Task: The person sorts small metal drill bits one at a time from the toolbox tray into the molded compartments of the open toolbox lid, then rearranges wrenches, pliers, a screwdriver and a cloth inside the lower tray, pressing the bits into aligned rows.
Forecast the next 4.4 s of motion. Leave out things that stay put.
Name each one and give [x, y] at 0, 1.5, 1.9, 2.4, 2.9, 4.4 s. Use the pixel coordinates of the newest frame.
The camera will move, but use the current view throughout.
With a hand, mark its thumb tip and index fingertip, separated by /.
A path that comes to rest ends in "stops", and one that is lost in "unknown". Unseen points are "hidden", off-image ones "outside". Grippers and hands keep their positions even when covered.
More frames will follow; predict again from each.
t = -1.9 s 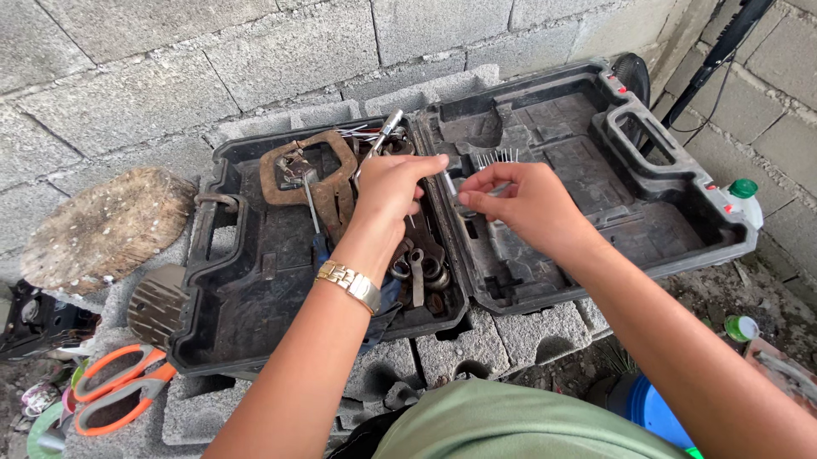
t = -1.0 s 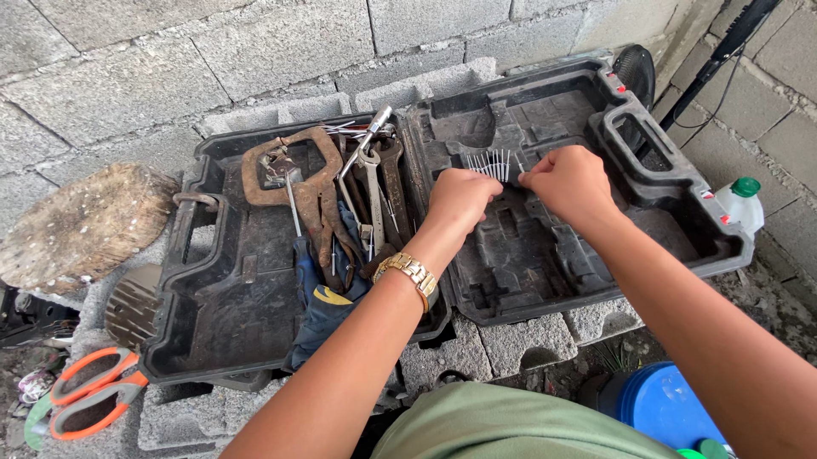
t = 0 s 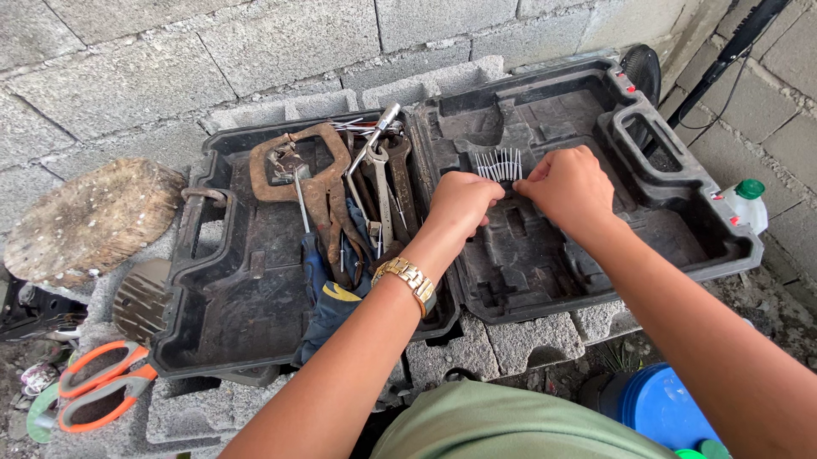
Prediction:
left hand: [499, 192]/[498, 200] [348, 238]/[350, 231] [324, 264]/[318, 262] [329, 278]/[328, 252] [326, 279]/[316, 255] [337, 285]/[322, 266]
right hand: [518, 191]/[539, 189] [426, 230]/[428, 218] [412, 252]/[413, 234] [425, 261]/[425, 247] [425, 252]/[427, 244] [451, 250]/[450, 244]

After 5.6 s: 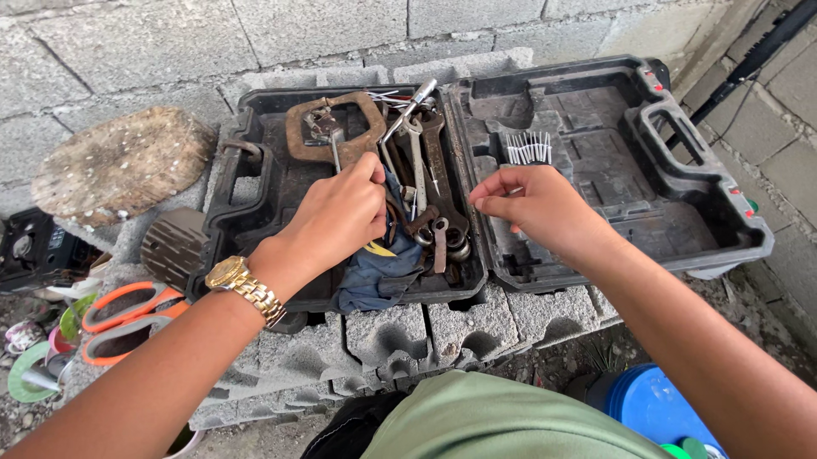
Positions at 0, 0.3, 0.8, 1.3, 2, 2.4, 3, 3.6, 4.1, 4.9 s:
small silver rivet-like bit: hidden hidden hidden hidden hidden hidden hidden [515, 150] [575, 144] [557, 141]
left hand: [376, 222]/[365, 221] [374, 226]/[363, 223] [377, 224]/[367, 219] [380, 243]/[358, 227] [378, 245]/[375, 220] [407, 209]/[400, 202] [420, 207]/[407, 206] [509, 134]/[490, 158] [523, 162]/[514, 153] [524, 175]/[517, 169]
right hand: [481, 204]/[477, 204] [487, 206]/[482, 208] [482, 211]/[476, 210] [485, 214]/[479, 215] [478, 217]/[473, 215] [453, 202]/[449, 197] [481, 198]/[478, 193] [530, 156]/[519, 167] [580, 160]/[588, 163] [559, 161]/[572, 161]

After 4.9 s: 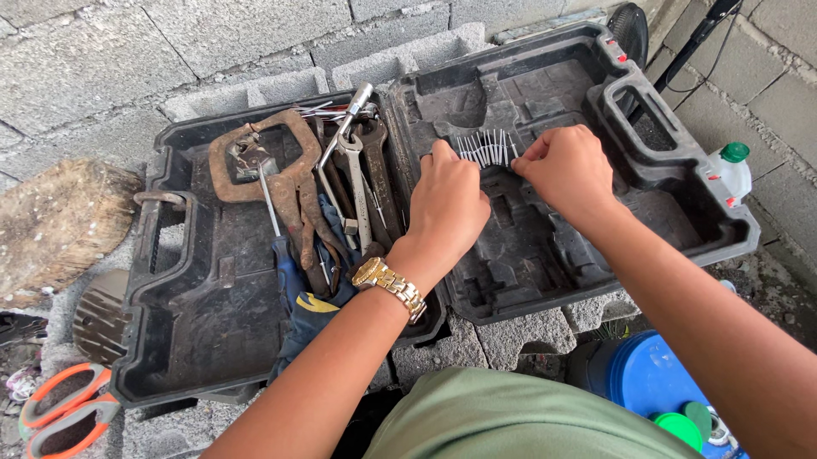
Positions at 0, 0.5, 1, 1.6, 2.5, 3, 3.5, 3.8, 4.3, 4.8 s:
left hand: [475, 196]/[468, 189] [476, 202]/[467, 198] [466, 204]/[457, 201] [345, 247]/[342, 232] [313, 299]/[308, 290] [321, 305]/[310, 276] [320, 305]/[309, 280] [312, 308]/[301, 283] [308, 281]/[304, 270] [314, 251]/[318, 239]
right hand: [518, 169]/[532, 167] [517, 170]/[532, 165] [515, 172]/[530, 168] [459, 207]/[466, 197] [420, 264]/[421, 254] [417, 264]/[416, 254] [423, 259]/[421, 250] [430, 254]/[429, 246] [430, 232]/[429, 227] [387, 202]/[397, 192]

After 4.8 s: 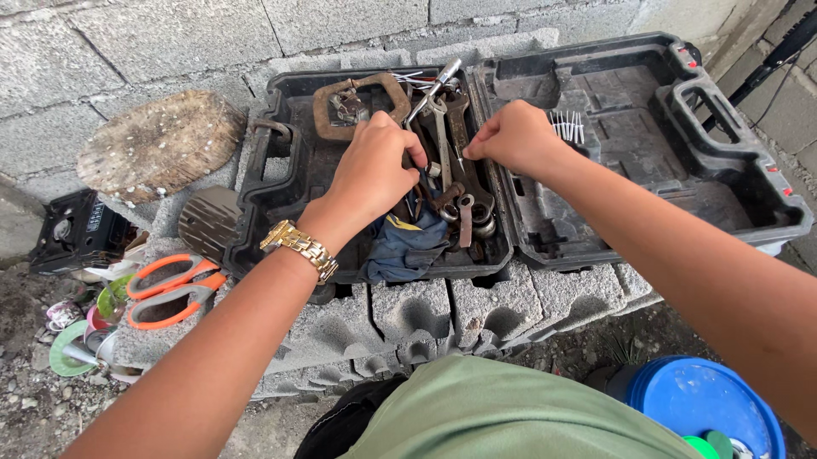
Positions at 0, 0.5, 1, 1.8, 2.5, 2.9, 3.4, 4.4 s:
small silver rivet-like bit: [460, 161] [465, 164] [471, 170] [485, 142] [589, 157] [611, 144] [642, 135] [612, 124]
left hand: [412, 177]/[418, 167] [417, 177]/[420, 165] [444, 165]/[446, 157] [482, 134]/[465, 153] [591, 145]/[571, 153] [615, 152]/[608, 157] [593, 154]/[589, 155] [589, 182]/[589, 137]
right hand: [470, 156]/[479, 150] [473, 168]/[463, 150] [486, 158]/[486, 149] [495, 151]/[496, 150] [590, 167]/[598, 168] [624, 166]/[630, 166] [659, 156]/[666, 156] [625, 136]/[634, 139]

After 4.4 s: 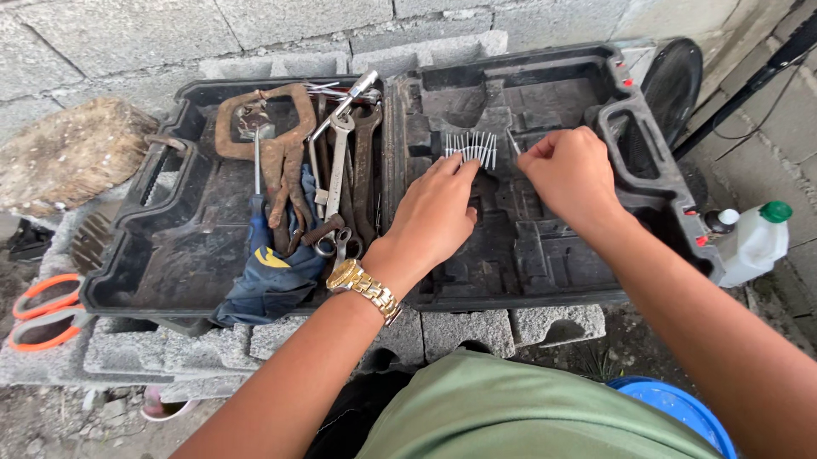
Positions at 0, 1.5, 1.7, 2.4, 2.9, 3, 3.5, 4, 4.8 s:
small silver rivet-like bit: [514, 144] [497, 155] stops
left hand: [468, 213]/[470, 163] [465, 215]/[478, 157] [460, 215]/[467, 150] [399, 216]/[396, 169] [287, 235]/[285, 208] [272, 237]/[271, 210] [261, 262]/[258, 231] [263, 250]/[258, 225] [261, 253]/[250, 238]
right hand: [522, 160]/[536, 163] [515, 167]/[516, 163] [517, 173]/[518, 162] [479, 178]/[476, 166] [382, 206]/[383, 196] [365, 209]/[360, 197] [286, 228]/[280, 216] [288, 217]/[294, 210] [319, 226]/[322, 218]

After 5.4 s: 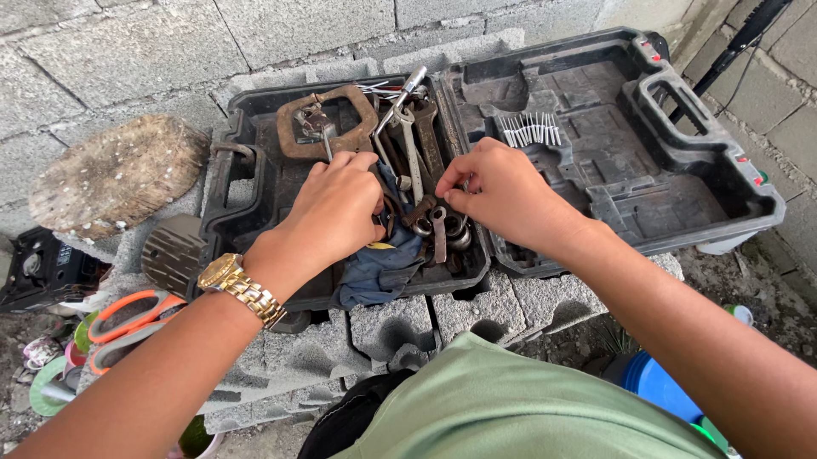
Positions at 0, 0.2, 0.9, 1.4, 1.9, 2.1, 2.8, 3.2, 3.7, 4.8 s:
blue-handled screwdriver: [328, 147] [328, 147] [328, 147] [349, 211] [337, 219] [332, 223] [308, 240] [319, 206] stops
silver open-ended wrench: [412, 157] [412, 157] [412, 157] [412, 157] [412, 157] [412, 157] [412, 157] [412, 157] [409, 136] [409, 129]
left hand: [376, 241]/[366, 222] [378, 243]/[371, 223] [376, 242]/[370, 210] [364, 222]/[373, 212] [363, 226]/[366, 208] [359, 231]/[366, 208] [334, 227]/[338, 219] [394, 203]/[410, 189] [403, 190]/[425, 196] [409, 211]/[444, 207]
right hand: [449, 199]/[445, 193] [438, 199]/[436, 192] [459, 191]/[455, 187] [461, 187]/[449, 186] [392, 218]/[385, 206] [390, 224]/[390, 209] [436, 186]/[434, 173] [480, 177]/[480, 169] [492, 193]/[480, 185] [479, 237]/[466, 217]

